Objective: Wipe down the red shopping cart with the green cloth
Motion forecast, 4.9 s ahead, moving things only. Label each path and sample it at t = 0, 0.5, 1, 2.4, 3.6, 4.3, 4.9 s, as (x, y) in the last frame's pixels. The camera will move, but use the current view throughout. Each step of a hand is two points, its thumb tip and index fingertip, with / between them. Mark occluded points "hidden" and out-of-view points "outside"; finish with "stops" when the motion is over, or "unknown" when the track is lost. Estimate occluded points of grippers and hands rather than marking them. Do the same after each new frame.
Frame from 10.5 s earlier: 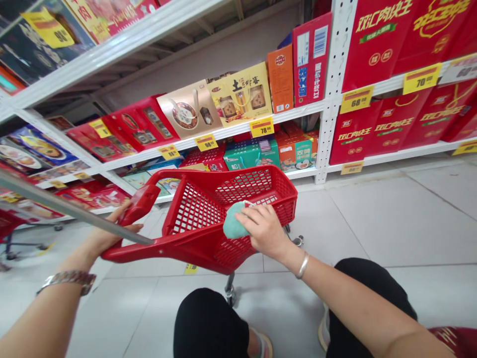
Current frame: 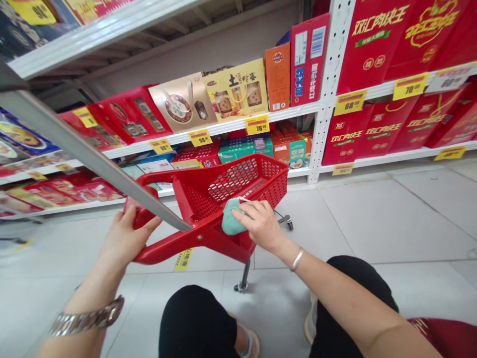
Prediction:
red shopping cart: hidden (218, 203) (217, 199) (230, 193) (172, 238) (175, 244) (184, 248)
green cloth: (233, 217) (261, 194) (261, 190) (237, 228) (167, 325) (262, 188) (272, 187)
right hand: (246, 217)/(231, 213) (274, 202)/(260, 189) (274, 196)/(256, 186) (262, 229)/(231, 225) (202, 310)/(165, 315) (278, 183)/(249, 185) (295, 186)/(259, 185)

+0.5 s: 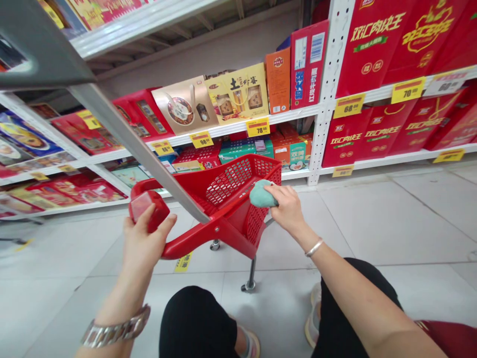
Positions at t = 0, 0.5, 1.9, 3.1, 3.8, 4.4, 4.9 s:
red shopping cart: (220, 204) (219, 200) (232, 193) (175, 237) (178, 243) (186, 247) (209, 236)
green cloth: (262, 195) (262, 191) (239, 228) (171, 321) (263, 189) (273, 188) (275, 185)
left hand: (174, 213)/(156, 206) (218, 246)/(203, 219) (220, 230)/(218, 211) (187, 276)/(176, 262) (213, 283)/(209, 275) (209, 284)/(175, 256) (234, 266)/(228, 242)
right hand: (275, 203)/(261, 190) (275, 197)/(258, 187) (263, 228)/(233, 224) (205, 307)/(169, 311) (279, 184)/(251, 186) (296, 187)/(260, 186) (291, 176)/(266, 181)

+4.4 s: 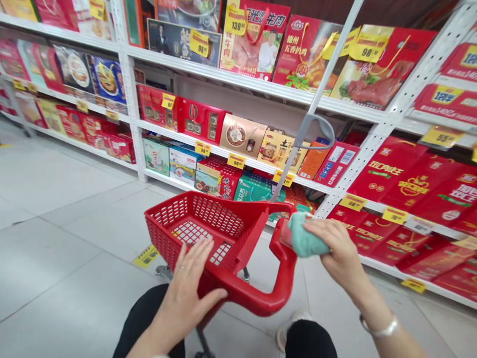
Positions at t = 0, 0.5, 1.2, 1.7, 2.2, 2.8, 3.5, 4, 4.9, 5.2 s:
red shopping cart: (220, 244) (224, 244) (239, 230) (243, 227) (243, 235) (247, 239) (249, 240) (248, 240) (252, 240) (253, 237)
green cloth: (306, 235) (298, 232) (245, 242) (233, 249) (296, 231) (333, 229) (234, 266) (306, 246) (235, 263) (228, 265)
left hand: (221, 286)/(215, 246) (235, 283)/(239, 259) (193, 260)/(195, 252) (209, 262)/(214, 263) (205, 271)/(209, 274) (205, 277)/(210, 273) (202, 281)/(204, 271) (206, 278)/(207, 279) (204, 282)/(206, 271) (203, 284)/(205, 275)
right hand: (321, 243)/(300, 229) (312, 233)/(293, 226) (262, 255)/(245, 235) (242, 251)/(231, 246) (308, 237)/(294, 228) (337, 241)/(333, 223) (239, 270)/(233, 264) (320, 253)/(306, 244) (250, 270)/(237, 259) (236, 272)/(228, 264)

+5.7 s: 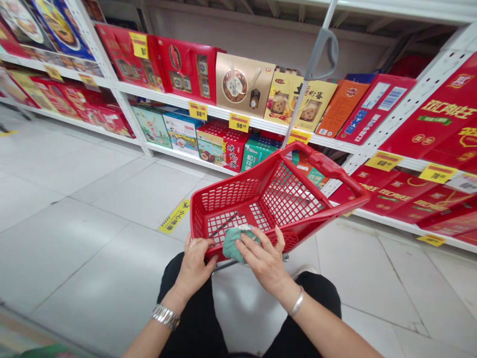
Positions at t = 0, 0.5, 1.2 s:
green cloth: (237, 244) (242, 242) (328, 205)
left hand: (213, 253)/(216, 246) (213, 253)/(215, 246) (228, 253)/(235, 245)
right hand: (242, 250)/(235, 245) (249, 248)/(242, 243) (344, 213)/(330, 205)

